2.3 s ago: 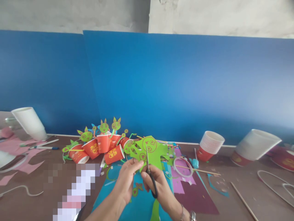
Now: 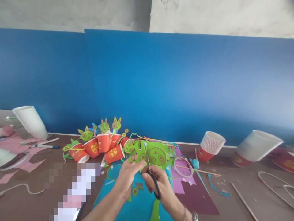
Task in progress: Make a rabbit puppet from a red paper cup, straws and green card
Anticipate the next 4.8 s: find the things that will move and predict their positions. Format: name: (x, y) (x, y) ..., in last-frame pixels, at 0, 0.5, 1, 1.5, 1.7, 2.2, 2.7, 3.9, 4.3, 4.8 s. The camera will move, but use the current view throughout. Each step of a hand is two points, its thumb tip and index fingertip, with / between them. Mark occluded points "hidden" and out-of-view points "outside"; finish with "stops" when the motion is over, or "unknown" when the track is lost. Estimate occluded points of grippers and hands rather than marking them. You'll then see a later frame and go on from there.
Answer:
green card piece with drawn rabbit face: (152, 155) (153, 156) (152, 159) (152, 159) (151, 160) (147, 160) (146, 156) (150, 161) stops
left hand: (148, 161)/(146, 159) (147, 160)/(147, 157) (144, 159)/(142, 155) (143, 157)/(144, 157) (143, 156)/(145, 157) (138, 156)/(138, 159) (142, 155)/(140, 159) (147, 159)/(149, 159) stops
right hand: (142, 172)/(143, 177) (143, 173)/(144, 179) (143, 174)/(143, 178) (143, 175)/(144, 177) (142, 174)/(143, 177) (146, 168)/(136, 177) (139, 173)/(138, 181) (141, 174)/(138, 174) (140, 175)/(139, 174) (142, 173)/(141, 175)

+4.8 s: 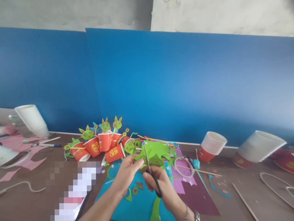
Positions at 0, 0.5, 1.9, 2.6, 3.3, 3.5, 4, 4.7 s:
left hand: (147, 159)/(148, 158) (144, 159)/(142, 155) (146, 161)/(149, 154) (147, 160)/(150, 155) (146, 160)/(148, 154) (144, 159)/(146, 154) (143, 158)/(142, 160) (142, 157)/(138, 162)
right hand: (143, 173)/(141, 175) (141, 174)/(142, 180) (142, 177)/(142, 175) (142, 177)/(141, 175) (142, 176)/(142, 178) (142, 175)/(142, 179) (142, 174)/(142, 180) (142, 174)/(144, 182)

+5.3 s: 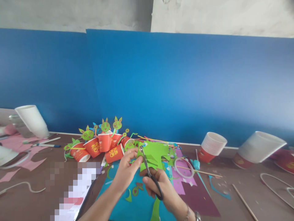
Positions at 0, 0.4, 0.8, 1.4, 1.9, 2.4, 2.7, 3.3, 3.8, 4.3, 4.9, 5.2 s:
black-handled scissors: (148, 171) (148, 172) (147, 172) (150, 171) (150, 171) (148, 173) (148, 172) (148, 172) (147, 173) (147, 173) (156, 168) (160, 164)
green card piece with drawn rabbit face: (149, 163) (149, 164) (148, 165) (147, 161) (147, 164) (145, 168) (146, 167) (146, 168) (145, 169) (147, 170) (150, 169) (151, 168)
right hand: (141, 177)/(140, 179) (140, 178)/(140, 180) (139, 181)/(142, 185) (143, 175)/(143, 178) (143, 175)/(142, 179) (142, 181)/(143, 185) (142, 180)/(140, 180) (143, 179)/(141, 182) (140, 182)/(142, 186) (141, 182)/(143, 187) (147, 170)/(149, 162) (149, 165)/(152, 160)

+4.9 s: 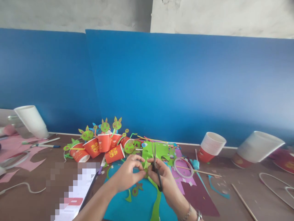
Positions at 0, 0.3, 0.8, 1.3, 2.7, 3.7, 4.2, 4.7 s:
black-handled scissors: (155, 168) (160, 164) (150, 173) (150, 172) (149, 174) (149, 181) (160, 167) (158, 169)
green card piece with drawn rabbit face: (149, 169) (150, 168) (153, 163) (153, 163) (151, 163) (150, 166) stops
small round green card cutout: hidden hidden hidden hidden (139, 162) (139, 181) (139, 190) (140, 191)
left hand: (146, 173)/(143, 176) (147, 162)/(145, 167) (146, 161)/(141, 168) (145, 161)/(140, 168) (140, 163)/(135, 165) unknown
right hand: (146, 170)/(149, 162) (149, 165)/(151, 160) (142, 175)/(142, 178) (144, 174)/(145, 181) (140, 181)/(145, 188) (142, 192)/(147, 197) (160, 172)/(156, 164) (160, 173)/(154, 163)

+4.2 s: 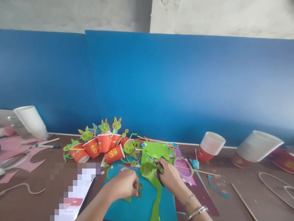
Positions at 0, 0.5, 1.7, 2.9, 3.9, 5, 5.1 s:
black-handled scissors: (160, 167) (157, 169) (152, 170) stops
green card piece with drawn rabbit face: (149, 168) (149, 166) (139, 152) (140, 154) (139, 153) stops
left hand: (136, 194)/(136, 196) (142, 173)/(143, 169) (143, 157)/(140, 166) (146, 160)/(142, 169) (144, 158)/(139, 168) (145, 158)/(142, 173) (146, 158)/(142, 173)
right hand: (160, 172)/(156, 164) (160, 173)/(154, 163) (144, 171)/(145, 176) (145, 170)/(145, 178) (144, 169)/(146, 178) (142, 171)/(144, 178) (142, 172)/(144, 178)

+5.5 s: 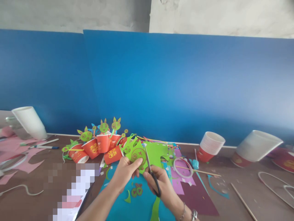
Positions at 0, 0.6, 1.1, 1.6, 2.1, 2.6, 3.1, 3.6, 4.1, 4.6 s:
left hand: (144, 158)/(138, 174) (141, 160)/(135, 177) (140, 161)/(134, 171) (144, 157)/(144, 159) (144, 159)/(142, 163) (144, 158)/(142, 162) (144, 158)/(143, 161) (144, 159)/(142, 164) (143, 158)/(141, 162) (142, 160)/(141, 166)

